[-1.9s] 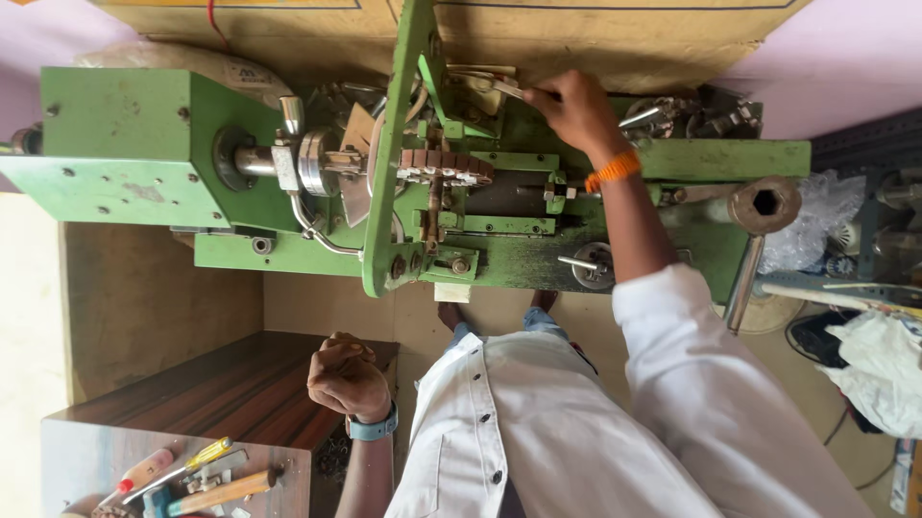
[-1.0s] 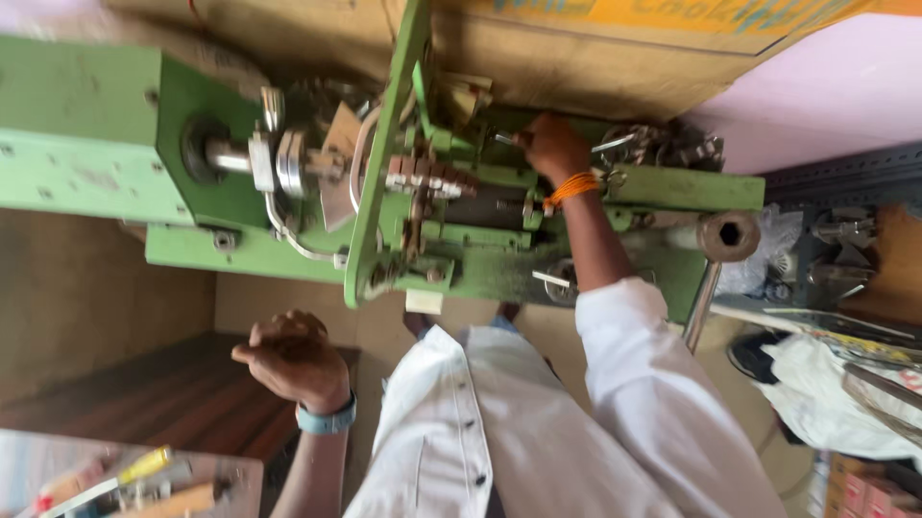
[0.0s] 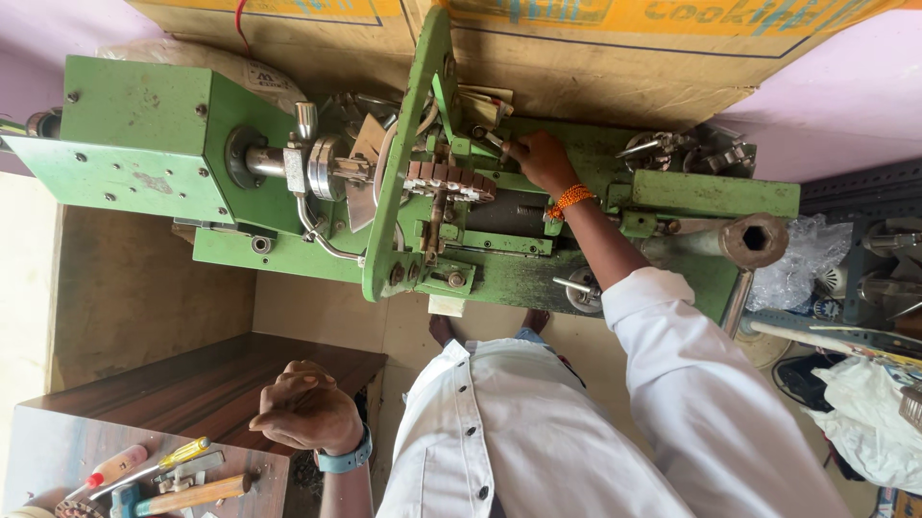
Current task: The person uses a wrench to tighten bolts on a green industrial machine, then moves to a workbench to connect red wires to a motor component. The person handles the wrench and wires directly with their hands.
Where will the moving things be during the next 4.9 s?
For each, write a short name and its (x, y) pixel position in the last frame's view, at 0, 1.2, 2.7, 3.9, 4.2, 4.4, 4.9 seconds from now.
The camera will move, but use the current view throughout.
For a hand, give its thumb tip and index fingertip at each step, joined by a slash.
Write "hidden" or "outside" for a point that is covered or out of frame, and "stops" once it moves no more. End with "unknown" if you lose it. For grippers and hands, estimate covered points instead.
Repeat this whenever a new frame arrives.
steel ring wrench: (530, 160) (639, 124) (506, 313) (630, 185) (621, 137) (571, 138) (588, 135)
left hand: (252, 435)/(304, 387) (279, 367)/(335, 338) (327, 323)/(376, 322) (340, 289)/(354, 288) (434, 278)/(411, 247) (430, 280)/(414, 256) (421, 273)/(411, 263)
right hand: (500, 141)/(503, 157) (601, 111)/(607, 114) (496, 297)/(489, 300) (600, 166)/(603, 145) (566, 108)/(581, 99) (547, 114)/(547, 118) (561, 112)/(554, 112)

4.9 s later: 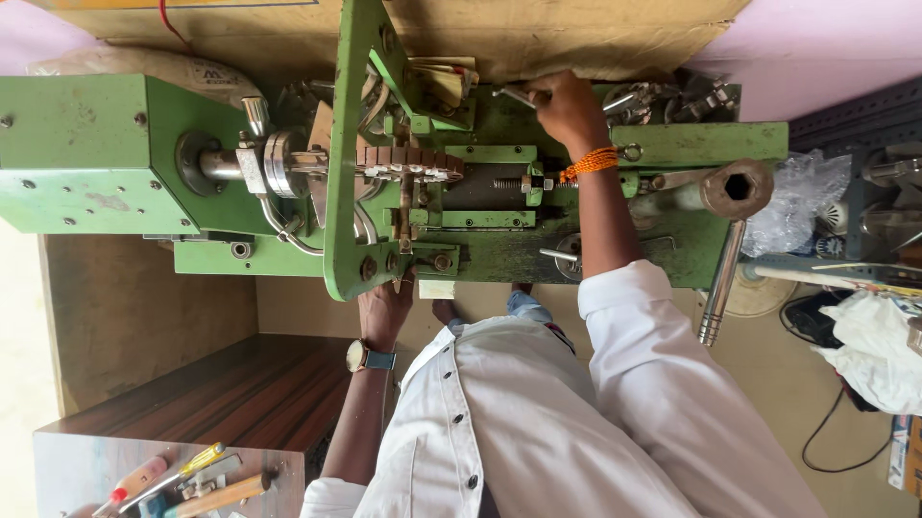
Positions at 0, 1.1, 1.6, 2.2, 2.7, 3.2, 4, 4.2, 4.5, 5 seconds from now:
steel ring wrench: (562, 115) (618, 68) (584, 77) (521, 103) (509, 101) (506, 110) (510, 98) (511, 124) (514, 131) (513, 119)
left hand: (412, 270)/(401, 261) (444, 245)/(430, 229) (453, 242)/(432, 218) (415, 268)/(415, 257) (407, 272)/(403, 284) (408, 270)/(402, 277) (411, 271)/(408, 274) (412, 270)/(409, 277) (416, 269)/(411, 272) (426, 274)/(409, 253)
right hand: (532, 95)/(526, 95) (596, 59)/(598, 64) (532, 78)/(539, 56) (486, 98)/(483, 99) (470, 104)/(469, 101) (470, 107)/(468, 109) (470, 103)/(469, 100) (467, 110)/(468, 111) (465, 104)/(487, 118) unknown

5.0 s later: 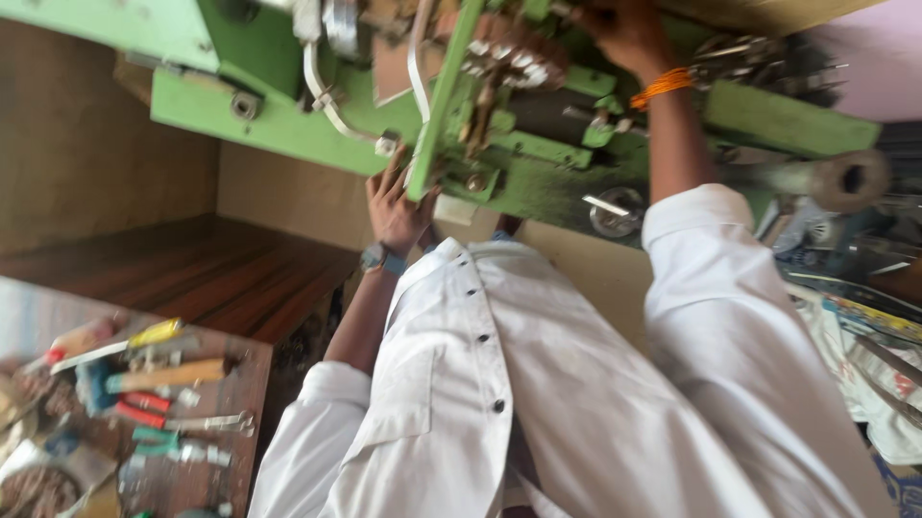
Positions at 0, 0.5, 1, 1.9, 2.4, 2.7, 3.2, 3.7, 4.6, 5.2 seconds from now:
steel ring wrench: (581, 34) (585, 18) (671, 53) (618, 44) (615, 58) (609, 51) (582, 30) (691, 1) (600, 14) (608, 51)
left hand: (437, 187)/(424, 160) (428, 185)/(419, 172) (429, 182)/(420, 170) (434, 179)/(429, 167) (433, 182)/(423, 165) (428, 182)/(416, 165) (429, 182)/(418, 160) (455, 174)/(444, 146) (428, 185)/(419, 162) (419, 188)/(414, 168)

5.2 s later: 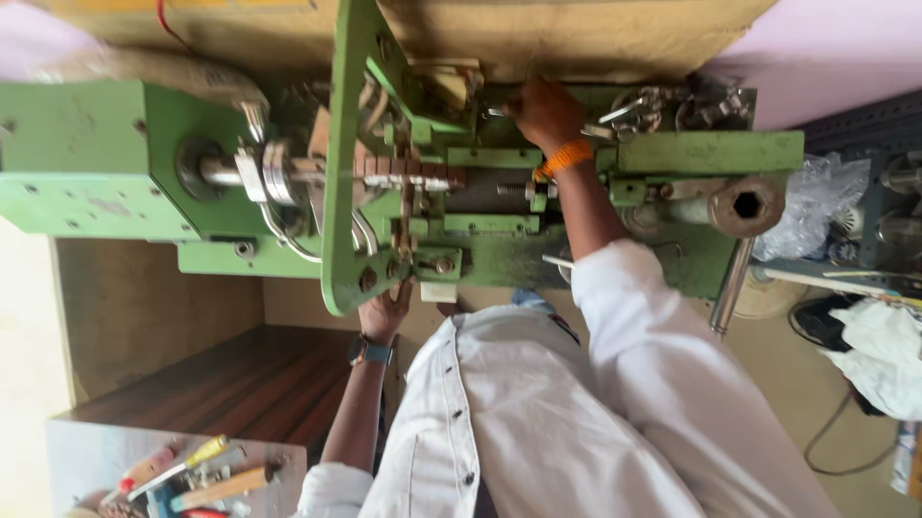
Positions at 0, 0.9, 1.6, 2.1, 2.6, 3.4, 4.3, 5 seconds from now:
steel ring wrench: (547, 121) (546, 126) (511, 103) (512, 94) (543, 93) (514, 102) (554, 67) (538, 85)
left hand: (414, 275)/(404, 259) (416, 272)/(400, 257) (415, 272)/(407, 262) (418, 267)/(411, 260) (428, 269)/(416, 262) (420, 270)/(409, 260) (441, 257)/(426, 234) (432, 272)/(421, 254)
right hand: (508, 99)/(516, 103) (499, 101)/(513, 110) (465, 101)/(464, 99) (462, 77)/(472, 79) (492, 84)/(504, 85) (473, 103)/(469, 101) (508, 81)/(515, 79) (486, 94)/(482, 84)

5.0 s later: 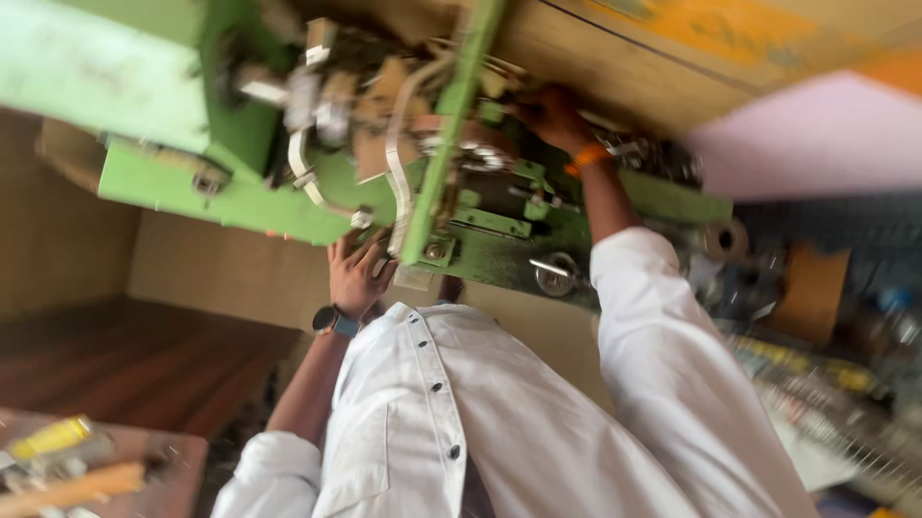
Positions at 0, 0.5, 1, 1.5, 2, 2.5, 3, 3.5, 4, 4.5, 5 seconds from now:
steel ring wrench: (545, 112) (512, 126) (584, 152) (535, 146) (592, 182) (496, 306) (594, 317) (556, 137) (536, 136) (519, 115) (510, 118)
left hand: (396, 260)/(388, 240) (379, 258)/(357, 232) (379, 258)/(367, 239) (380, 257)/(367, 238) (390, 255)/(376, 236) (389, 256)/(383, 246) (394, 249)/(385, 233) (384, 245)/(373, 234) (373, 251)/(361, 249) (376, 254)/(366, 241) (378, 255)/(367, 238)
right hand: (499, 105)/(495, 96) (479, 114)/(481, 116) (542, 126)/(540, 127) (505, 120)/(506, 128) (553, 166)/(550, 169) (480, 278)/(476, 271) (579, 292)/(565, 290) (516, 102)/(522, 102) (490, 98)/(499, 102) (467, 96)/(476, 94) (470, 104)/(469, 110)

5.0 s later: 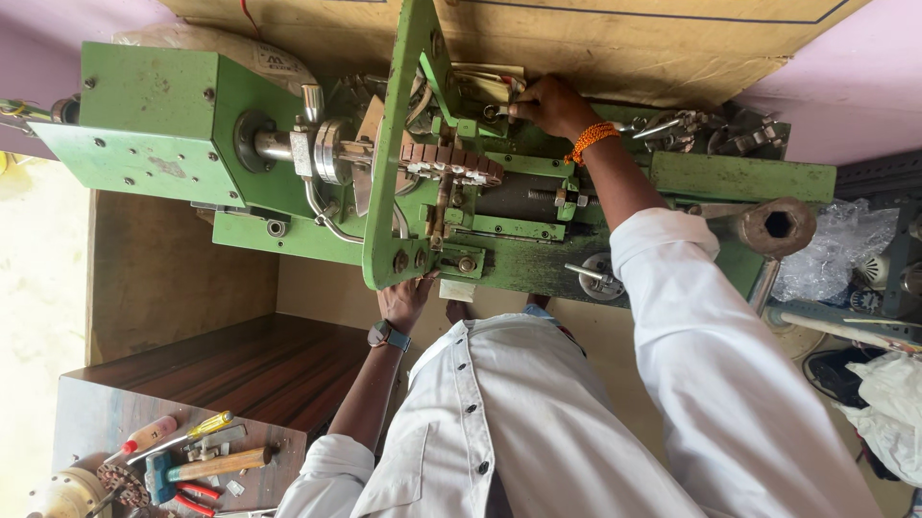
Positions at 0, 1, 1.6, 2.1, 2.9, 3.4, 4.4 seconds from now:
steel ring wrench: (547, 114) (552, 107) (547, 118) (544, 143) (547, 140) (543, 148) (554, 121)
right hand: (501, 109)/(504, 115) (497, 101)/(509, 108) (503, 114)/(507, 120) (512, 122)/(511, 123) stops

